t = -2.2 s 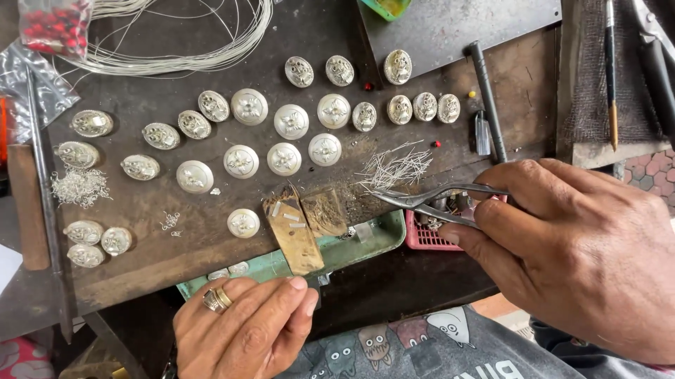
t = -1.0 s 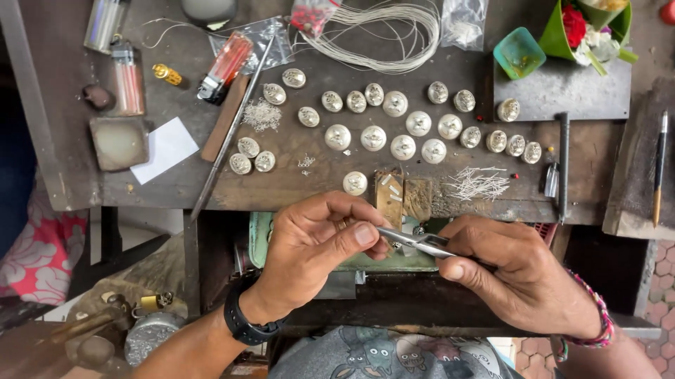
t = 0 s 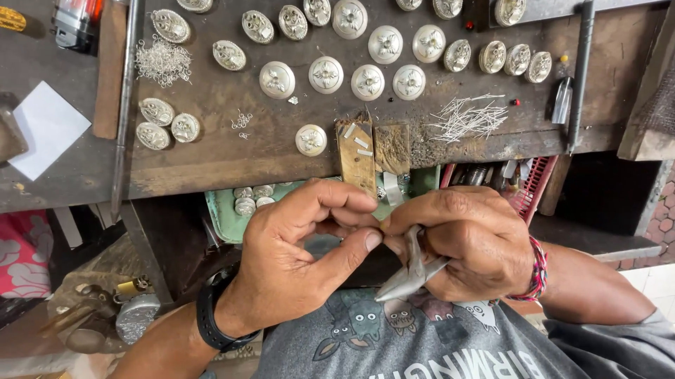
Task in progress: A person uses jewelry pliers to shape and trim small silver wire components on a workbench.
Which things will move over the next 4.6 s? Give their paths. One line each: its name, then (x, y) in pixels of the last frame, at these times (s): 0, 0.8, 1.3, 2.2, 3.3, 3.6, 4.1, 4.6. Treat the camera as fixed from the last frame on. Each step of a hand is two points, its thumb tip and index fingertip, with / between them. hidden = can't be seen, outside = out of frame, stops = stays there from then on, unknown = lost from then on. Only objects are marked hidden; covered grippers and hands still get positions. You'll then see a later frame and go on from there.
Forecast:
steel jewelry pliers: (415, 274) (451, 254) (456, 223) (387, 216) (385, 218) (378, 214) (378, 213) (385, 208)
short silver wire piece: (382, 228) (384, 232) (350, 238) (324, 190) (327, 201) hidden hidden hidden
left hand: (376, 239)/(371, 204) (378, 236)/(375, 230) (337, 235)/(331, 235) (312, 214)/(299, 184) (323, 228)/(312, 197) (319, 212)/(327, 207) (327, 217)/(331, 209) (309, 217)/(324, 214)
right hand: (395, 248)/(431, 249) (396, 231)/(450, 243) (408, 234)/(456, 238) (413, 246)/(405, 249) (398, 241)/(407, 230) (393, 241)/(403, 226) (390, 237)/(412, 231) (402, 240)/(404, 221)

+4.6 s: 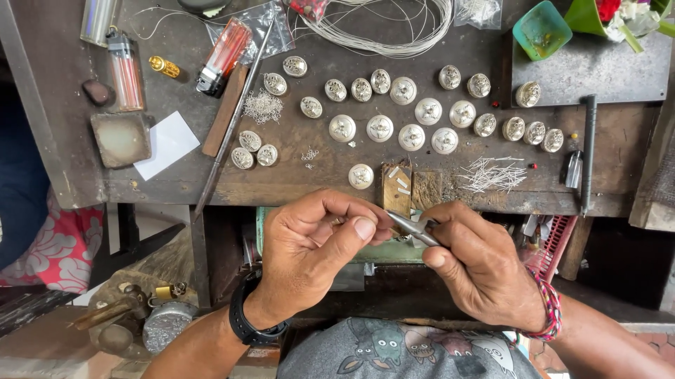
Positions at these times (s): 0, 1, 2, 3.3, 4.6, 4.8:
steel jewelry pliers: (421, 232) (414, 238) (407, 242) (418, 249) (423, 242) (420, 243)
left hand: (369, 224)/(377, 225) (368, 231)/(368, 226) (367, 228)/(367, 229) (376, 240)/(372, 227) (381, 230)/(375, 212) (380, 230)/(378, 218)
right hand: (434, 256)/(435, 246) (426, 260)/(429, 254) (414, 259)/(432, 257) (425, 268)/(434, 264) (429, 259)/(438, 257) (425, 261)/(437, 258)

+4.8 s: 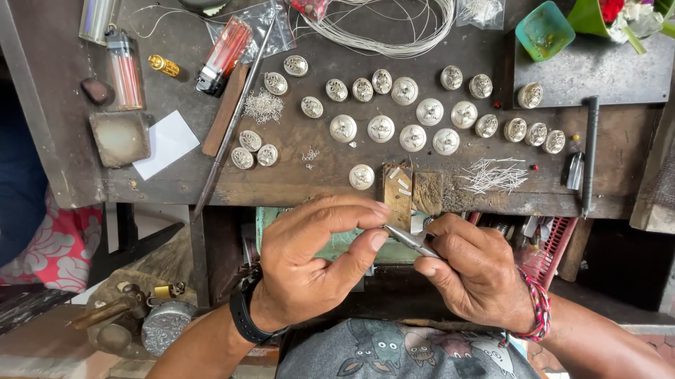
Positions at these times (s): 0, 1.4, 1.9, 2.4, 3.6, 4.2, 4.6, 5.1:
steel jewelry pliers: (420, 244) (412, 260) stops
left hand: (381, 231)/(378, 219) (370, 236)/(381, 232) (369, 239)/(379, 233) (372, 239)/(380, 232) (372, 236)/(382, 231) (373, 239)/(380, 231) (372, 243)/(378, 234) (368, 245)/(376, 240)
right hand: (425, 262)/(437, 259) (435, 274)/(451, 295) (437, 271)/(447, 293) (424, 278)/(436, 284) (439, 274)/(432, 309) (440, 272)/(437, 308) (429, 277)/(428, 290) (430, 278)/(423, 291)

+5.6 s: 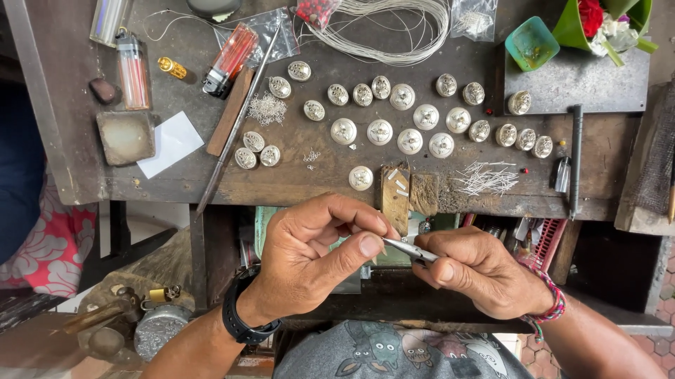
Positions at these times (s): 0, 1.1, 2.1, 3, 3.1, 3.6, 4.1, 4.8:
steel jewelry pliers: (419, 254) (417, 254) (407, 251) (404, 238) stops
left hand: (376, 242)/(381, 232) (376, 242)/(380, 236) (378, 242)/(373, 229) (354, 232)/(349, 239) stops
right hand: (438, 270)/(433, 290) (446, 266)/(445, 303) (414, 271)/(431, 282) (404, 252)/(433, 243) stops

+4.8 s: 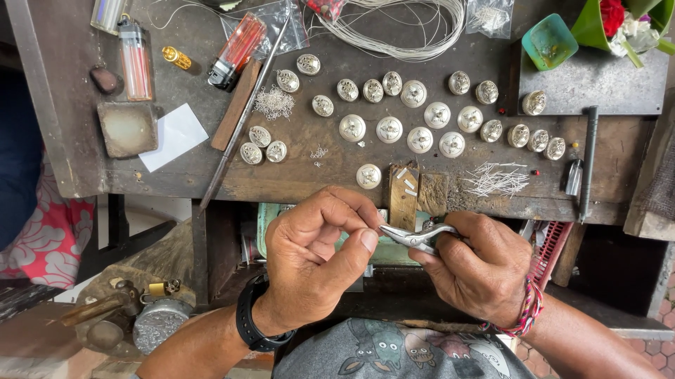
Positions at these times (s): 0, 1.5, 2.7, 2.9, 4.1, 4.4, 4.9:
steel jewelry pliers: (416, 238) (427, 269) (512, 230) (508, 218) (420, 256) (428, 254) (422, 244)
short silver wire piece: hidden (390, 275) (452, 283) hidden hidden hidden hidden
left hand: (371, 233)/(364, 239) (391, 286)/(380, 285) (454, 288)/(463, 278) (452, 287)/(459, 278) (382, 237)/(391, 231) (388, 238)/(398, 225) (389, 238)/(398, 225)
right hand: (418, 251)/(441, 245) (444, 292)/(461, 270) (458, 273)/(505, 287) (454, 271)/(504, 285) (446, 271)/(450, 292) (446, 273)/(454, 287) (431, 268)/(438, 251)

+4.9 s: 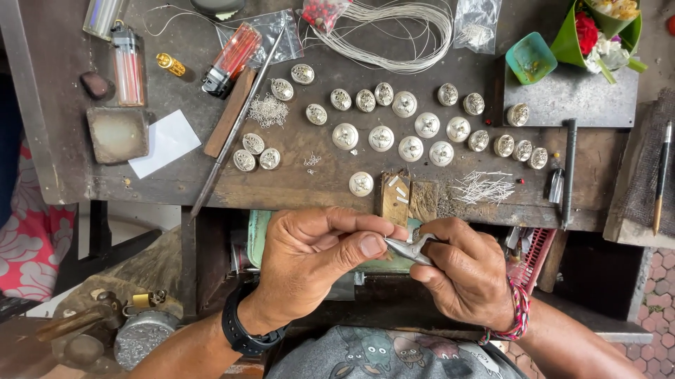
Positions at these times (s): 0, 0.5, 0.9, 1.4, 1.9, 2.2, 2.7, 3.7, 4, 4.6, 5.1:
steel jewelry pliers: (413, 251) (412, 248) (418, 254) (441, 257) (442, 252) (433, 252) (421, 253) (419, 253) stops
short silver wire piece: hidden hidden (380, 239) (397, 246) (398, 242) (393, 238) hidden hidden hidden hidden hidden
left hand: (382, 243)/(391, 231) (377, 240)/(387, 229) (378, 239)/(387, 235) (393, 238)/(413, 238) (395, 242)/(411, 234) (392, 240)/(403, 231) (385, 240)/(395, 229) (378, 226)/(395, 227) (378, 228)/(396, 230) (380, 228)/(394, 230) (368, 222)/(379, 224)
right hand: (422, 273)/(429, 257) (412, 268)/(424, 252) (437, 274)/(432, 272) (467, 275)/(473, 267) (467, 267)/(466, 267) (453, 266)/(453, 268) (434, 270)/(437, 269) (434, 272)/(440, 273) (434, 273)/(437, 271) (430, 272)/(433, 270) (434, 271)/(434, 284)

